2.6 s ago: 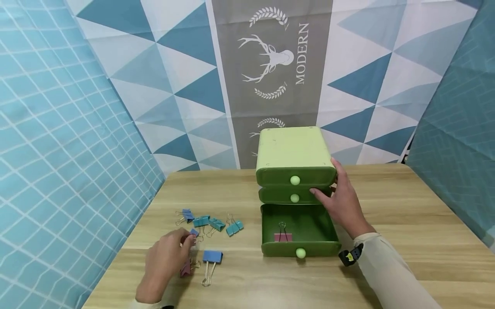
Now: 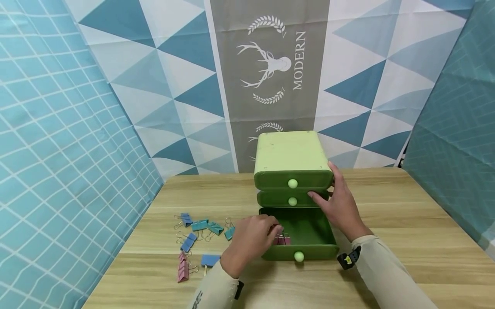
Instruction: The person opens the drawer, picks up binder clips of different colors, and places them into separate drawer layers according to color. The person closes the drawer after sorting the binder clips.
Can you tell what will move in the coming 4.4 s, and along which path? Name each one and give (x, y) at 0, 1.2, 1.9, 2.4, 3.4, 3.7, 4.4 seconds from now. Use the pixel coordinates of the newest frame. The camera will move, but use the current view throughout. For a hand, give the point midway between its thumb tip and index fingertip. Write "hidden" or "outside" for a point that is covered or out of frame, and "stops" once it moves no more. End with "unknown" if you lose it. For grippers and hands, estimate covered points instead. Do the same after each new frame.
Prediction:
small pink binder clip: (279, 233) (294, 226) (293, 235) stops
left hand: (276, 231) (287, 228) (288, 232) (287, 229) (269, 228) (252, 231) (196, 245)

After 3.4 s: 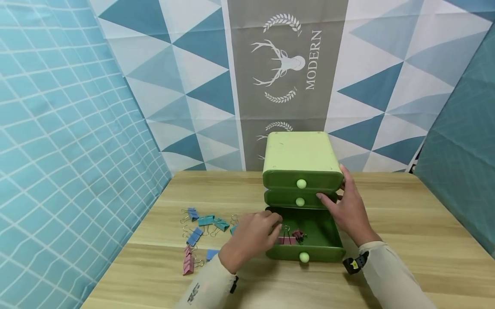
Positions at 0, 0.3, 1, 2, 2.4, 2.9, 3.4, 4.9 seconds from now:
medium pink binder clip: (189, 265) (189, 265) (189, 265) (190, 258) (190, 256) (207, 238) (237, 227) (298, 219)
left hand: (277, 227) (260, 229) (204, 240) (188, 263) (176, 256) (196, 238) (228, 223) (290, 216)

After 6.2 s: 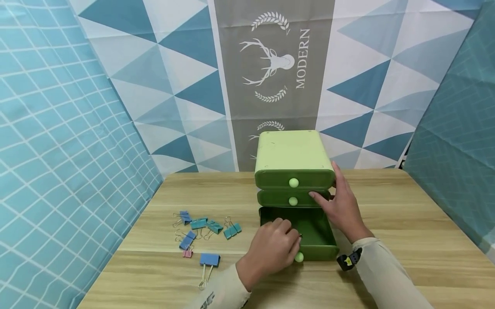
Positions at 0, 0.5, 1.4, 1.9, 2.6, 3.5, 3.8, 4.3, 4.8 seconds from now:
green bottom drawer: (300, 237) (299, 237) (297, 237) (296, 234) (294, 229) (293, 217) stops
left hand: (293, 241) (302, 262) (301, 265) (299, 257) (296, 245) (295, 227) (294, 225) (296, 222) (291, 212)

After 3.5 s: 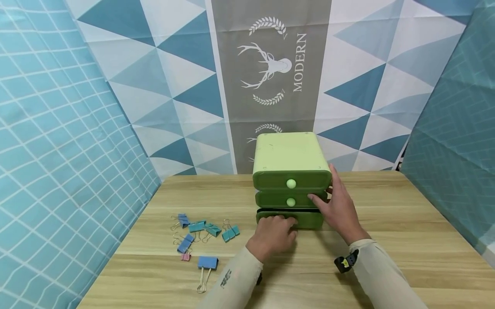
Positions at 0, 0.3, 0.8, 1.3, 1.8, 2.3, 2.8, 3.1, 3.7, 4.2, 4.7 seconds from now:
green middle drawer: (291, 200) (291, 200) (291, 200) (290, 199) (290, 199) (291, 202) (292, 209) (294, 214) (294, 223) stops
left hand: (293, 229) (292, 226) (294, 224) (289, 213) (288, 211) (287, 213) (288, 226) (289, 235) (289, 259) (284, 266) (266, 271)
right hand: (319, 182) (319, 182) (318, 181) (316, 174) (313, 168) (309, 170) stops

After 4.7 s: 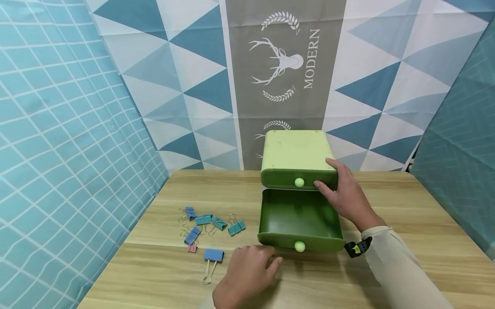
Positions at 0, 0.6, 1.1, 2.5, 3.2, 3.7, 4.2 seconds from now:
green middle drawer: (301, 222) (301, 222) (301, 222) (301, 222) (301, 218) (299, 207) (298, 202)
left hand: (272, 266) (245, 254) (225, 253) (285, 256) (304, 252) (302, 226) (302, 214)

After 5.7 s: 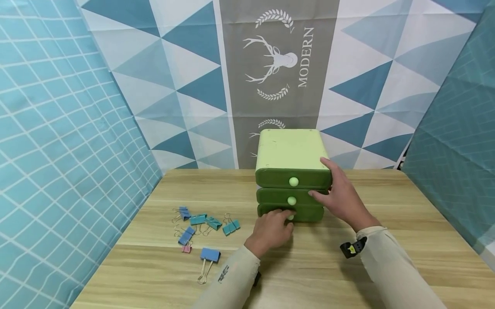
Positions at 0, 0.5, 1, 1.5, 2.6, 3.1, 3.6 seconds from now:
green bottom drawer: (292, 214) (292, 217) (292, 229) stops
left hand: (290, 220) (291, 225) (294, 246) (281, 251) (191, 237) (181, 246) (179, 251)

